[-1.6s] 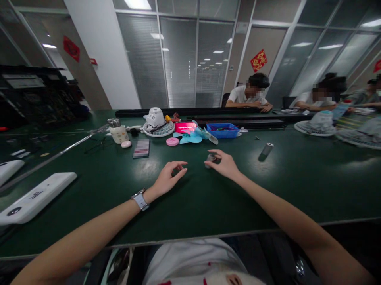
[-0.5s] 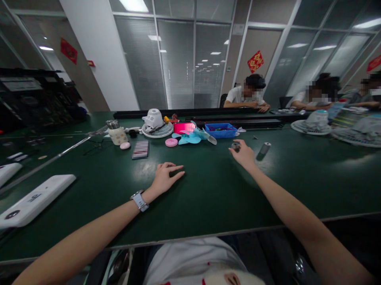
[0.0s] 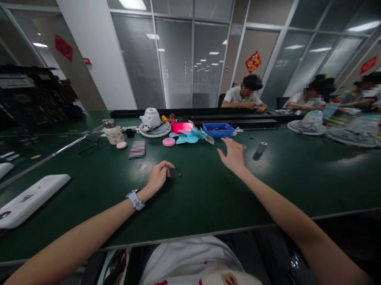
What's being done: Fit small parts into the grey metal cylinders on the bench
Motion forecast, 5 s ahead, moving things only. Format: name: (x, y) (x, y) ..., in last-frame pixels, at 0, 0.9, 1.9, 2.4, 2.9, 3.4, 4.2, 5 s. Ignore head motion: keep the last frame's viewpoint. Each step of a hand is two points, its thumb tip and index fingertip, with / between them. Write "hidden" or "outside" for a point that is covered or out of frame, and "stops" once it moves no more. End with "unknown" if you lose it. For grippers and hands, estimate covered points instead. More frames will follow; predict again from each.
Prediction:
grey metal cylinder: (244, 148) (244, 148) (244, 150) (191, 173) (193, 171) (250, 149) stops
left hand: (166, 168)/(173, 167) (167, 171)/(174, 172) (168, 172)/(175, 173) (188, 173)/(191, 167) (180, 166)/(182, 164) (176, 166)/(179, 162) (174, 166)/(175, 164) (174, 166)/(174, 164)
right hand: (219, 151)/(222, 141) (241, 141)/(240, 142) (234, 149)/(238, 148) (186, 180)/(187, 173) (191, 173)/(193, 166) (245, 148)/(252, 147) (194, 170)/(187, 169) (250, 143)/(247, 140)

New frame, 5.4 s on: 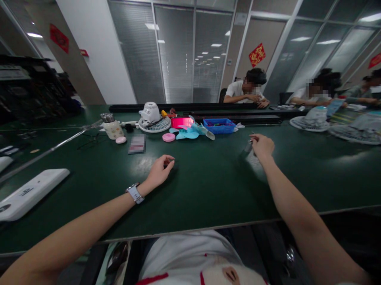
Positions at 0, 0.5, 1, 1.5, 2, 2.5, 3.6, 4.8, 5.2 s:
grey metal cylinder: (249, 147) (252, 144) (202, 157) (191, 168) (195, 165) (248, 145) (246, 145) (243, 144) (188, 171)
left hand: (174, 162)/(174, 159) (174, 162)/(174, 160) (183, 166)/(185, 160) (191, 167)/(192, 164) (184, 168)/(184, 166) (172, 160)/(176, 157) (171, 162)/(177, 163) (174, 162)/(178, 162) (185, 169)/(188, 164)
right hand: (253, 139)/(250, 136) (246, 143)/(253, 138) (200, 158)/(201, 153) (186, 175)/(185, 167) (194, 166)/(194, 158) (243, 144)/(251, 140) (249, 136)/(248, 133) (233, 144)/(238, 141) (181, 182)/(180, 172)

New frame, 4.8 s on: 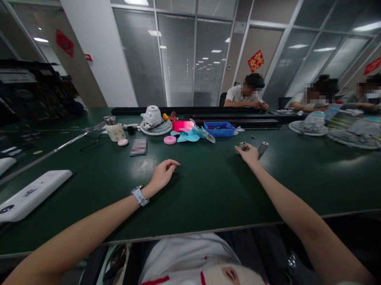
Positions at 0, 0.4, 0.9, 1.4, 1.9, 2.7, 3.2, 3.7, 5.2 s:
grey metal cylinder: (243, 147) (189, 174) (189, 174) (249, 147) (248, 149) (248, 149) (248, 149) (248, 149) (219, 150)
left hand: (175, 165)/(179, 165) (187, 171)/(189, 166) (182, 170)/(184, 169) (179, 166)/(180, 165) (178, 165)/(178, 164) (178, 165)/(178, 165) (179, 166)/(179, 165) (179, 166)/(179, 166) (178, 166)/(176, 176)
right hand: (234, 147)/(238, 144) (182, 184)/(182, 175) (184, 184)/(183, 174) (243, 147)/(247, 146) (192, 176)/(185, 165) (256, 144)/(249, 140) (251, 144)/(244, 140) (250, 143)/(246, 139) (216, 150)/(219, 145)

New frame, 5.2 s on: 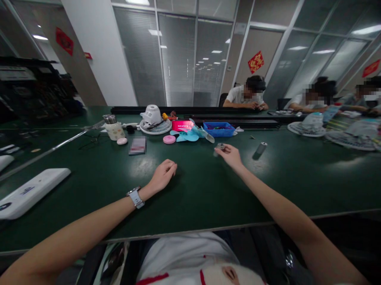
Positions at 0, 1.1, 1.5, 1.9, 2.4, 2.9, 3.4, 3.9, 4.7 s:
grey metal cylinder: (218, 150) (232, 145) (246, 147) (245, 149) (245, 149) (245, 149) (245, 149) (228, 148) (189, 172)
left hand: (177, 165)/(175, 176) (184, 175)/(184, 172) (176, 164)/(178, 162) (174, 163)/(174, 161) (176, 164)/(175, 162) (176, 164)/(175, 162) (176, 164)/(175, 162) (180, 166)/(180, 162) (182, 168)/(184, 166)
right hand: (215, 150)/(218, 145) (228, 144)/(232, 141) (241, 147)/(251, 142) (182, 184)/(175, 181) (240, 143)/(236, 139) (249, 143)/(245, 140) (247, 143)/(246, 140) (224, 148)/(226, 147) (186, 178)/(186, 168)

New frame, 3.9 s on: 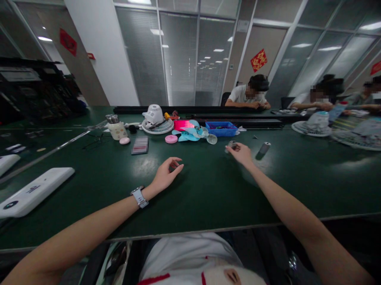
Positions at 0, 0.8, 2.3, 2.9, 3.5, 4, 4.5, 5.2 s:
grey metal cylinder: (230, 147) (192, 172) hidden (248, 149) (252, 147) (201, 162) (189, 175) (248, 148)
right hand: (226, 148)/(229, 146) (189, 178)/(188, 168) (237, 142)/(233, 139) (251, 141)/(248, 139) (246, 144)/(251, 141) (198, 167)/(198, 159) (185, 184)/(186, 175) (243, 148)/(249, 147)

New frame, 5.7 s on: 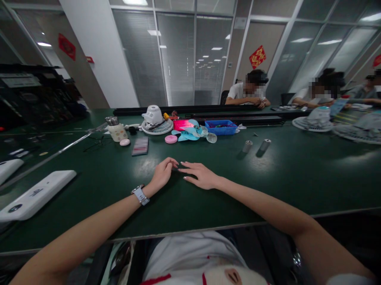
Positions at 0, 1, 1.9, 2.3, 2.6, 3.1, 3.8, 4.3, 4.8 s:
grey metal cylinder: (247, 147) (247, 147) (247, 146) (193, 168) (190, 173) (242, 143) (247, 147) stops
left hand: (170, 165)/(177, 164) (172, 166)/(178, 166) (173, 165)/(178, 170) (188, 169)/(191, 160) (190, 167)/(192, 166) (185, 172)/(185, 169) (173, 162)/(176, 161) stops
right hand: (186, 179)/(178, 171) (250, 138)/(248, 136) (241, 146)/(247, 145) (188, 175)/(188, 166) (185, 181)/(184, 173) (235, 142)/(238, 142) (187, 176)/(178, 176) (248, 140)/(246, 138) (250, 140)/(247, 137)

